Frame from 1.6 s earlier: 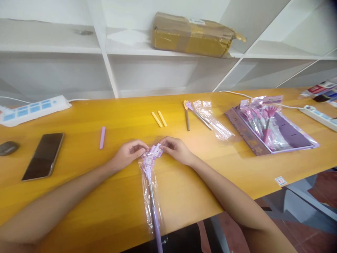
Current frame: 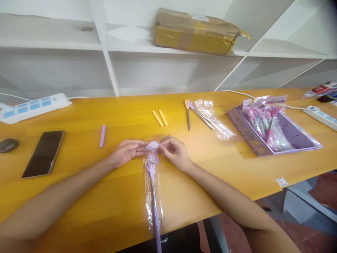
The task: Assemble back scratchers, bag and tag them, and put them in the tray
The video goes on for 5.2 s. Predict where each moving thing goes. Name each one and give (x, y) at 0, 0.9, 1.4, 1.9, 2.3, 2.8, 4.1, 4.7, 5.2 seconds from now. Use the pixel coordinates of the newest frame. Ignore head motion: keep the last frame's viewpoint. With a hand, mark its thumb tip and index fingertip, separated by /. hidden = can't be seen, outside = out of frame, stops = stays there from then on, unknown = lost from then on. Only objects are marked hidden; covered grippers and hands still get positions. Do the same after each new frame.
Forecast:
purple paper tag: (153, 146) (151, 148) (151, 150) (152, 151) (152, 151) (151, 153) (152, 156) (152, 159) (149, 158)
left hand: (139, 145)/(150, 144) (139, 144)/(150, 144) (140, 146)/(152, 144) (141, 146)/(152, 144) (140, 146)/(153, 142) (139, 144)/(151, 142) (149, 159)/(154, 151) (149, 161)/(154, 152) (149, 162)/(153, 154)
right hand: (160, 147)/(161, 147) (159, 149)/(157, 148) (161, 151)/(152, 145) (161, 152)/(152, 146) (160, 153)/(151, 145) (160, 154)/(152, 148) (163, 153)/(155, 150) (161, 161)/(155, 160) (162, 164)/(152, 162)

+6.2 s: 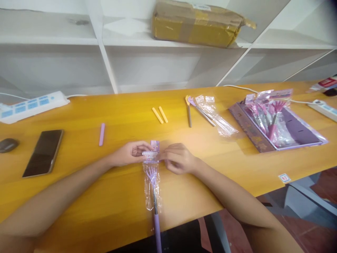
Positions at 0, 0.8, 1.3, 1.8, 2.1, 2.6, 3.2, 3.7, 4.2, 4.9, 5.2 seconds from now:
bagged purple back scratcher: (155, 202) (170, 177) outside (282, 116) stops
purple paper tag: (150, 156) (172, 134) hidden hidden hidden hidden hidden hidden hidden hidden hidden
purple claw on telescopic metal rod: (202, 112) (202, 112) (202, 112) (202, 112) (202, 112) (202, 112) (201, 111) (138, 107) (105, 129) (153, 154) (149, 162)
purple handle sleeve: (102, 135) (102, 135) (102, 135) (102, 135) (102, 135) (102, 135) (102, 135) (102, 135) (101, 135) (150, 148) (149, 147)
left hand: (149, 159)/(153, 151) (139, 145)/(147, 140) (141, 148)/(149, 146) (142, 149)/(149, 148) (143, 150)/(149, 150) (143, 151)/(149, 151) (143, 152)/(149, 152) (144, 153)/(148, 154) (144, 154)/(147, 154) (147, 155)/(152, 154) (143, 154)/(152, 150)
right hand: (167, 159)/(160, 161) (175, 188)/(167, 186) outside (268, 111)/(273, 116) (275, 122)/(277, 120) (233, 89)/(229, 90) (198, 110)/(201, 111) (143, 112)/(137, 109) (108, 128)/(108, 129) (153, 149)/(152, 147) (147, 155)/(146, 152)

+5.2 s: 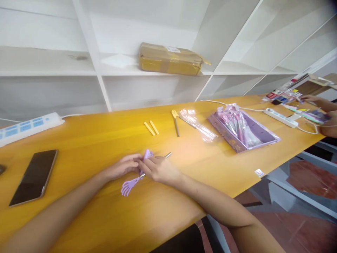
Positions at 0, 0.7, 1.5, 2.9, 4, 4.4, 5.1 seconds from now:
purple claw on telescopic metal rod: (146, 173) (155, 180) (175, 144) (169, 146) (172, 146) (169, 148) (165, 152)
purple handle sleeve: (145, 158) (135, 162) (142, 163) (142, 165) (147, 160) stops
left hand: (141, 165)/(148, 161) (142, 156)/(142, 165) (145, 163)/(149, 164) (145, 165)/(149, 163) (142, 162)/(139, 171) stops
right hand: (144, 165)/(143, 163) (151, 171)/(139, 167) (178, 134)/(168, 142) (168, 141)/(161, 150) (193, 125)/(181, 136) (189, 129)/(177, 141) (181, 138)/(169, 150)

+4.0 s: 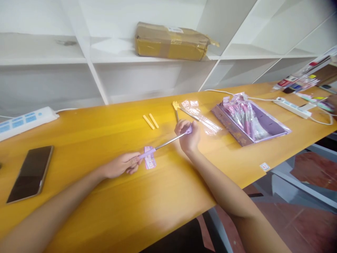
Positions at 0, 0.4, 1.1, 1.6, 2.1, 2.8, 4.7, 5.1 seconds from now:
purple claw on telescopic metal rod: (171, 141) (168, 143) (163, 148) (163, 148) (162, 149) (156, 152) (232, 134) (209, 119)
purple handle sleeve: (145, 155) (144, 156) (144, 157) (144, 157) (145, 158) (140, 163) (136, 170) (139, 165)
left hand: (140, 158)/(137, 167) (139, 159)/(136, 168) (140, 159)/(135, 168) (140, 159)/(135, 168) (140, 159)/(136, 169) (143, 164)/(139, 173) (140, 169)/(126, 176) (140, 164)/(131, 175)
right hand: (195, 118)/(182, 130) (191, 122)/(177, 135) (181, 132)/(168, 145) (180, 133)/(166, 147) (179, 134)/(165, 148) (167, 137)/(154, 150) unknown

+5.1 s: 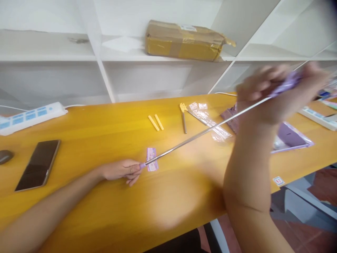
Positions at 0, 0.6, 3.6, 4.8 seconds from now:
purple claw on telescopic metal rod: (219, 125) (146, 157) (217, 125) (144, 147)

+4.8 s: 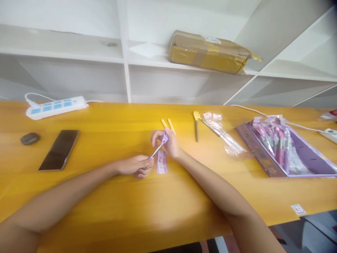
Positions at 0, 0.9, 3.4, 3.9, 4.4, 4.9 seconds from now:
purple claw on telescopic metal rod: (159, 148) (160, 147) (252, 165) (249, 157) (235, 141) (158, 158)
purple handle sleeve: (150, 160) (150, 157) (143, 174) (143, 173) (142, 172) (148, 167)
left hand: (154, 160)/(144, 168) (154, 157)/(144, 165) (146, 174)/(131, 174) (145, 175)/(132, 175) (145, 175)/(131, 175) (151, 171)/(141, 177)

